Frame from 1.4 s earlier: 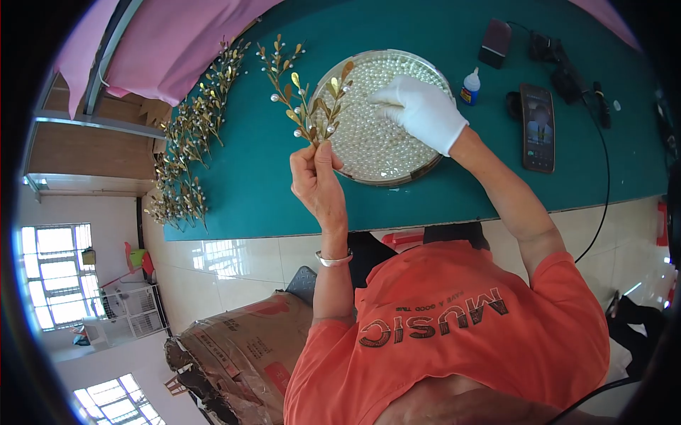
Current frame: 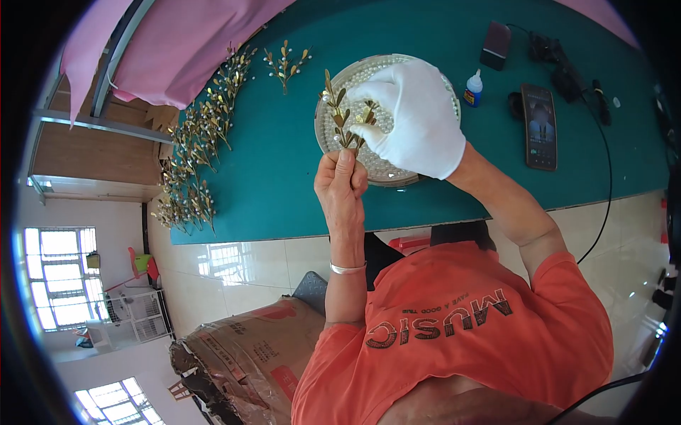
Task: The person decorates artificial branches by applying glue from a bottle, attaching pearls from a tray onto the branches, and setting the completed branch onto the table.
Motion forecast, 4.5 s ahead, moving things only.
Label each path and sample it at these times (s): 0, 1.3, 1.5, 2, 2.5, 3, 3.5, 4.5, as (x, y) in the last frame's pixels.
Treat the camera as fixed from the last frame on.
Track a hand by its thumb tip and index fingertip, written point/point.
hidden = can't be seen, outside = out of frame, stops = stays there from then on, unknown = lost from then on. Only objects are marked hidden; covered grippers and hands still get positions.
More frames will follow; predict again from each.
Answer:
gold leaf branch with pearls: (345, 117) (342, 117) (342, 115) (339, 118) (322, 130) (319, 137) (335, 126) (343, 119)
left hand: (345, 150)/(353, 158) (348, 152)/(356, 160) (348, 150)/(355, 159) (339, 155)/(347, 162) (325, 164)/(333, 169) (324, 167)/(331, 172) (342, 160)/(341, 164) (354, 157)/(348, 156)
right hand: (367, 123)/(358, 94) (356, 124)/(325, 78) (357, 124)/(332, 75) (361, 120)/(343, 62) (400, 146)/(396, 130) (397, 132)/(386, 123) (394, 124)/(387, 104) (405, 116)/(397, 104)

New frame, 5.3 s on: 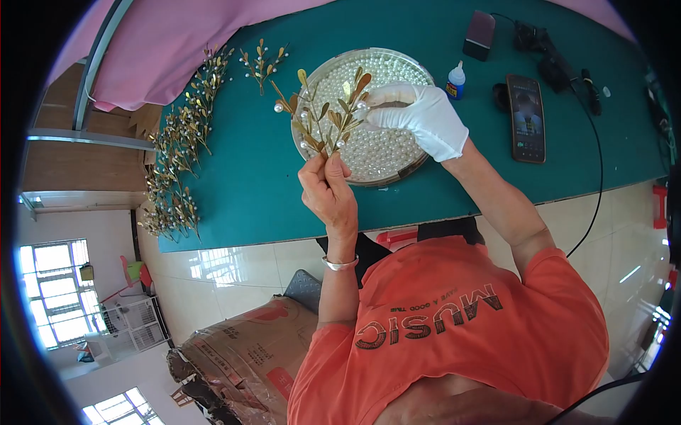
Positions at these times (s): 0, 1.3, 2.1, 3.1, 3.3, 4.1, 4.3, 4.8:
gold leaf branch with pearls: (325, 117) (335, 121) (335, 119) (321, 120) (306, 114) (313, 114) (319, 115) (322, 118)
left hand: (337, 156)/(329, 157) (341, 156)/(330, 159) (344, 155)/(334, 158) (334, 155)/(325, 159) (312, 149)/(315, 155) (311, 150)/(317, 159) (320, 153)/(323, 160) (321, 156)/(324, 163)
right hand: (374, 121)/(367, 103) (377, 128)/(369, 111) (376, 126)/(369, 115) (380, 126)/(375, 121) (385, 114)/(376, 104) (356, 114)/(356, 93) (343, 122)/(342, 104) (340, 130)/(340, 110)

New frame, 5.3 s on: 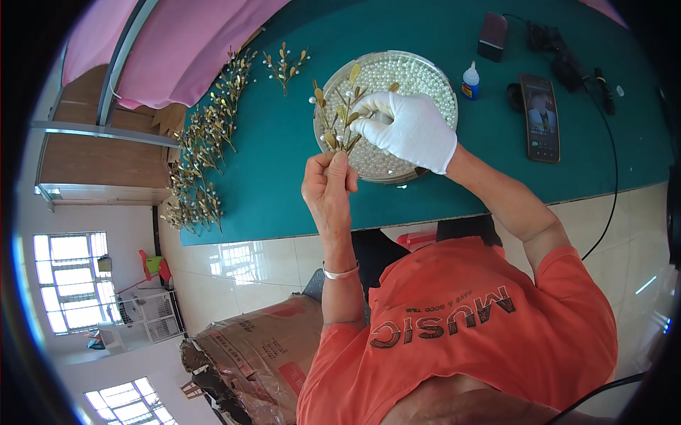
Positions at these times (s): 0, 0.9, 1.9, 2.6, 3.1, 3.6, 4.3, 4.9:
gold leaf branch with pearls: (343, 116) (341, 115) (341, 114) (343, 118) (324, 119) (309, 121) stops
left hand: (340, 153)/(343, 160) (339, 151)/(344, 158) (341, 152)/(345, 159) (338, 150)/(346, 157) (320, 152)/(337, 155) (308, 154)/(325, 155) (310, 155)/(327, 156) (313, 156)/(331, 156)
right hand: (359, 127)/(362, 111) (357, 128)/(356, 108) (356, 130)/(355, 109) (358, 130)/(356, 109) (384, 107)/(381, 85) (395, 93)/(393, 76) (395, 97)/(392, 78) (393, 99)/(392, 82)

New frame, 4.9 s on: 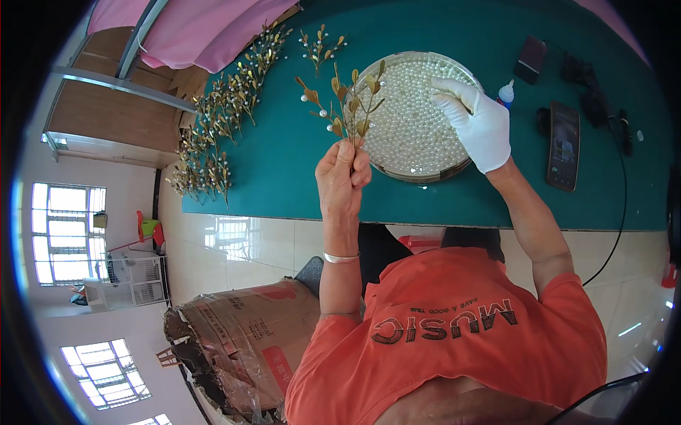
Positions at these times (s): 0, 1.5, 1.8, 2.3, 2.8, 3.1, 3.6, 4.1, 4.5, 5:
gold leaf branch with pearls: (348, 105) (364, 106) (368, 104) (362, 109) (347, 113) (343, 116) (347, 114) (356, 114) (353, 120) (351, 121)
small blue and white glue bottle: (504, 97) (504, 97) (504, 97) (504, 97) (504, 97) (505, 98) (496, 82) (415, 107) (400, 115) (393, 118)
left hand: (345, 140)/(362, 143) (366, 140)/(378, 146) (370, 140)/(381, 146) (363, 143)/(372, 147) (353, 146)/(361, 151) (351, 151)/(354, 154) (353, 152)/(352, 152) (360, 151)/(357, 152) (360, 156)/(356, 158) (358, 157)/(354, 158)
right hand: (438, 99)/(438, 83) (431, 111)/(432, 94) (432, 109)/(433, 90) (449, 116)/(445, 101) (510, 112)/(536, 86) (496, 107)/(508, 86) (487, 93)/(495, 76) (441, 115)/(431, 86) (430, 106)/(419, 93) (424, 102)/(413, 93)

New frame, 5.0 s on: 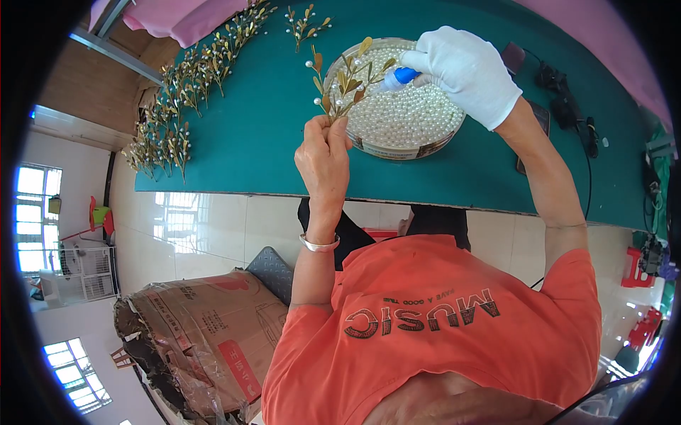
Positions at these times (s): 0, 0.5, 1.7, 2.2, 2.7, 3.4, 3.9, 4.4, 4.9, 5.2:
small blue and white glue bottle: (396, 78) (391, 78) (392, 81) (402, 75) (402, 77) (418, 47) (407, 49) stops
left hand: (343, 121)/(337, 123) (340, 121)/(334, 123) (338, 123)/(329, 125) (335, 120)/(332, 125) (339, 119)/(335, 124) (330, 115)/(345, 126) stops
right hand: (422, 72)/(413, 62) (412, 66)/(415, 63) (415, 69)/(418, 66) (426, 73)/(417, 67) (424, 75)/(417, 66) (438, 61)/(431, 36) (429, 57)/(420, 38) (435, 56)/(418, 34) (436, 52)/(420, 33) (439, 56)/(424, 38)

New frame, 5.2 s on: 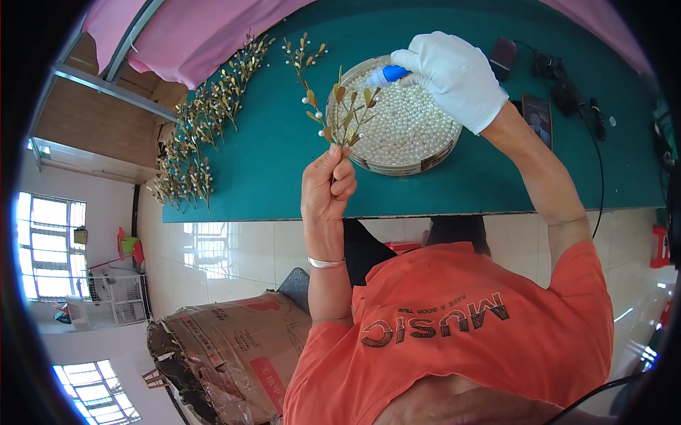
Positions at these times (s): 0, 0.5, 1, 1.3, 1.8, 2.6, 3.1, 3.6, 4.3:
gold leaf branch with pearls: (339, 113) (338, 112) (334, 113) (333, 115) (333, 117) (331, 111) (354, 100) (357, 99) (364, 97)
small blue and white glue bottle: (386, 75) (476, 58) (469, 78) stops
left hand: (331, 144)/(345, 153) (332, 144)/(346, 153) (327, 144)/(343, 152) (327, 145)/(342, 153) (328, 148)/(343, 154) (334, 140)/(343, 147) (355, 133)/(357, 139) (358, 135)/(358, 139) (366, 133)/(362, 136)
right hand: (419, 71)/(401, 57) (461, 73)/(470, 64) (462, 92)/(472, 82) (475, 101)/(480, 88) (416, 142)/(406, 124) (409, 108)/(399, 97) (409, 110)/(403, 95) (410, 109)/(406, 95) (413, 106)/(403, 99)

